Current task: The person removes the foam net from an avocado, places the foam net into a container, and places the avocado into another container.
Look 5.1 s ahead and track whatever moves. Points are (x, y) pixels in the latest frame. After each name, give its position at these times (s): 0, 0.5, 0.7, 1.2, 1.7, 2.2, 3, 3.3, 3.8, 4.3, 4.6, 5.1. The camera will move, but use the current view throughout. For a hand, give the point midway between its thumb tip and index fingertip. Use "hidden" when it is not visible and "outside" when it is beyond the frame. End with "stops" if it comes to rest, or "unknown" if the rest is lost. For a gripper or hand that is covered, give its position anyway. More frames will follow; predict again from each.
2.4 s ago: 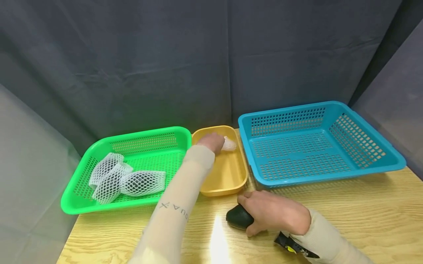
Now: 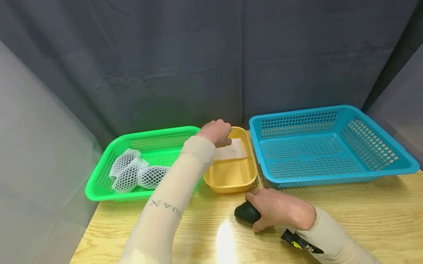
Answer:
left hand: (232, 140) (221, 139) (217, 139) (209, 141) (212, 141) (214, 144) (223, 154) (227, 160) (232, 168) (234, 177) (235, 183) (238, 192)

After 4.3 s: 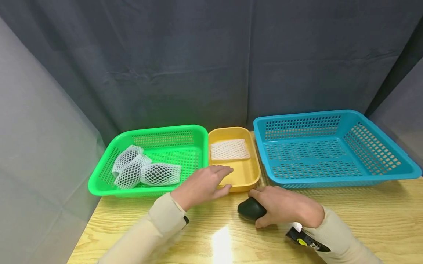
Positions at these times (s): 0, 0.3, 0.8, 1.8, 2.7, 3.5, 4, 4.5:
dark green avocado: (252, 210) (252, 208) (250, 206) (243, 199) (250, 186) (262, 171) (273, 163) (283, 158)
left hand: (237, 176) (238, 182) (242, 191) (245, 192) (255, 182) (262, 174) (266, 170) (264, 168)
right hand: (257, 210) (256, 209) (253, 207) (248, 199) (255, 185) (264, 171) (276, 164) (284, 160)

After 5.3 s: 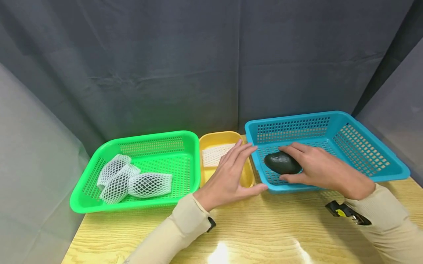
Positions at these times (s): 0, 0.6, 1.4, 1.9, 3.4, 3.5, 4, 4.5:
dark green avocado: (283, 163) (286, 163) (294, 164) (293, 166) (295, 172) (297, 177) stops
left hand: (265, 166) (271, 162) (281, 163) (281, 161) (264, 159) (263, 159) (257, 157) (246, 158)
right hand: (284, 164) (286, 164) (294, 165) (293, 166) (295, 163) (294, 161) (291, 161) (283, 161)

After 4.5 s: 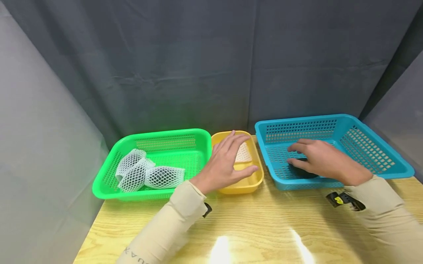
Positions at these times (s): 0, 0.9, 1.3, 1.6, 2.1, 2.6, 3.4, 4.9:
left hand: (258, 152) (240, 153) (231, 154) (223, 153) (212, 154) (200, 155) (185, 160) (177, 174)
right hand: (292, 157) (280, 157) (272, 157) (265, 160) (255, 162) (246, 161) (229, 163) (220, 167)

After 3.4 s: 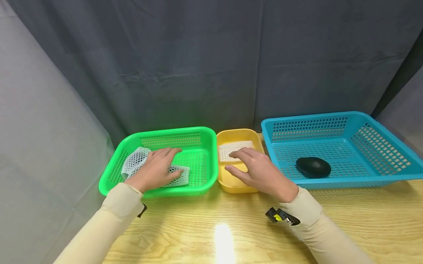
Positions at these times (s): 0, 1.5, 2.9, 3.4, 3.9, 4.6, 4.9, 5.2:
avocado in white foam net: (172, 176) (175, 174) (177, 171) (176, 170) (176, 166) (173, 160) (174, 156) (176, 153)
left hand: (189, 159) (182, 172) (181, 172) (180, 169) (178, 165) (175, 158) (175, 154) (176, 151)
right hand: (234, 162) (225, 166) (220, 171) (221, 171) (223, 170) (227, 170) (230, 170) (235, 169)

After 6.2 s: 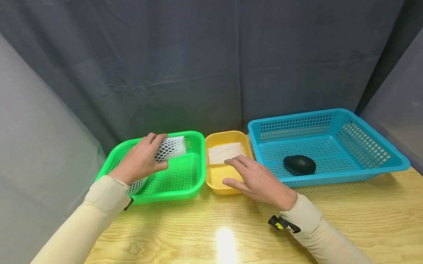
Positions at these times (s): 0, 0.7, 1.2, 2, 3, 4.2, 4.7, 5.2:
avocado in white foam net: (167, 149) (175, 147) (183, 150) (200, 162) (221, 179) (225, 200) (226, 206) (228, 209)
left hand: (174, 149) (182, 147) (191, 149) (207, 161) (226, 176) (233, 198) (233, 204) (237, 208)
right hand: (230, 171) (233, 169) (237, 168) (239, 170) (246, 180) (246, 196) (246, 202) (247, 206)

